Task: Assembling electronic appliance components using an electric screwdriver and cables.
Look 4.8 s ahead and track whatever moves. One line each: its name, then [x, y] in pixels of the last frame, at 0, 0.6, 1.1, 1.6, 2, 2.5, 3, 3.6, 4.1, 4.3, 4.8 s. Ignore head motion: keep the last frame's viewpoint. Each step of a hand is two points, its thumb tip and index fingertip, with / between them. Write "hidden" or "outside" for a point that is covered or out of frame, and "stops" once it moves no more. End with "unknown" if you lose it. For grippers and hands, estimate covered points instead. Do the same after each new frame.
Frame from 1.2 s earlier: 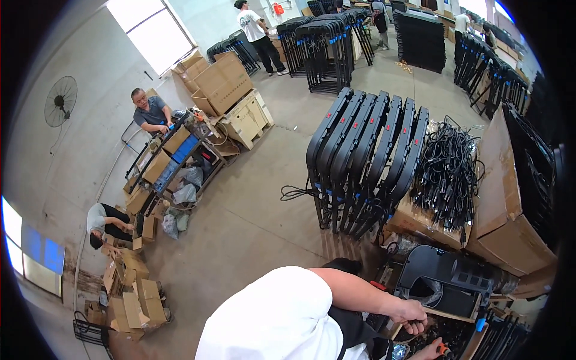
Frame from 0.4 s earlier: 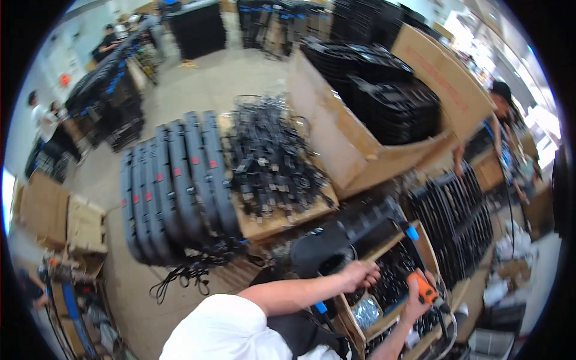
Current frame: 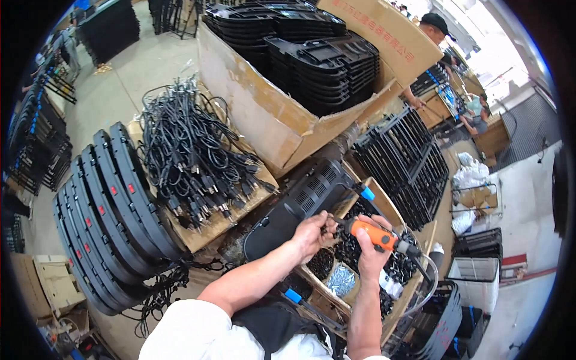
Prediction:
orange power screwdriver: [374, 235] [363, 213] [356, 168] [348, 162] [343, 155] [354, 179] [354, 186] [346, 175] [337, 167] stops
left hand: [323, 210]/[330, 217] [313, 197]/[322, 202] [319, 214]/[326, 219] [314, 213]/[320, 215] [311, 203]/[318, 208] [302, 187]/[310, 190] [302, 187]/[312, 187] [315, 210]/[322, 214] [310, 220]/[316, 226] [310, 222]/[317, 226] [302, 224]/[309, 226]
right hand: [361, 231]/[374, 218] [346, 210]/[360, 196] [341, 167]/[352, 157] [334, 163]/[344, 152] [327, 159]/[332, 151] [339, 179]/[348, 164] [339, 187]/[348, 172] [330, 174]/[341, 162] [321, 170]/[328, 157] [322, 169]/[329, 156] [319, 168]/[324, 157]

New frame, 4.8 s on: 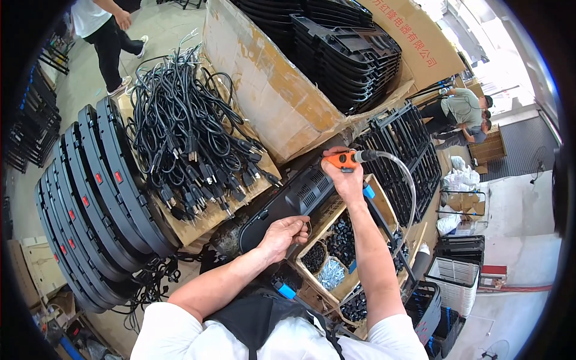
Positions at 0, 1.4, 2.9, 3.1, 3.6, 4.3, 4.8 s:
orange power screwdriver: [343, 160] [325, 223] [321, 237] [323, 237] [307, 230] [289, 222] [378, 328]
left hand: [301, 219]/[308, 221] [281, 229]/[293, 231] [260, 219]/[269, 224] [263, 221]/[272, 224] [265, 222]/[272, 218] [280, 241]/[291, 240] [318, 241]/[324, 246]
right hand: [325, 163]/[332, 152] [304, 229]/[316, 207] [297, 244]/[308, 221] [299, 244]/[310, 221] [283, 237]/[294, 215] [269, 230]/[274, 211] [372, 324]/[386, 315]

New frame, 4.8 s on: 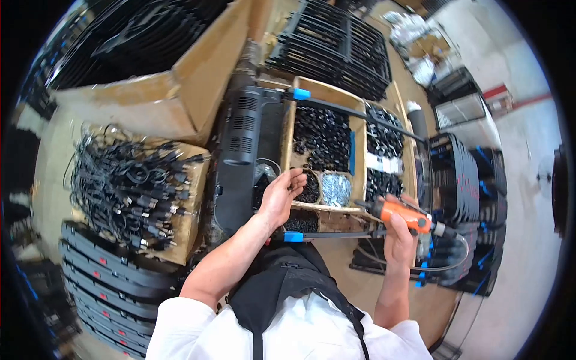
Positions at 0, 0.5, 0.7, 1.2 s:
orange power screwdriver: [405, 216] [363, 266] [345, 242] [341, 225]
left hand: [286, 172]/[298, 172] [318, 218]/[309, 218] [320, 233]/[301, 235] [316, 220]/[296, 229]
right hand: [393, 217]/[403, 197] [365, 263]/[363, 261] [347, 239]/[342, 238] [342, 253]/[340, 254]

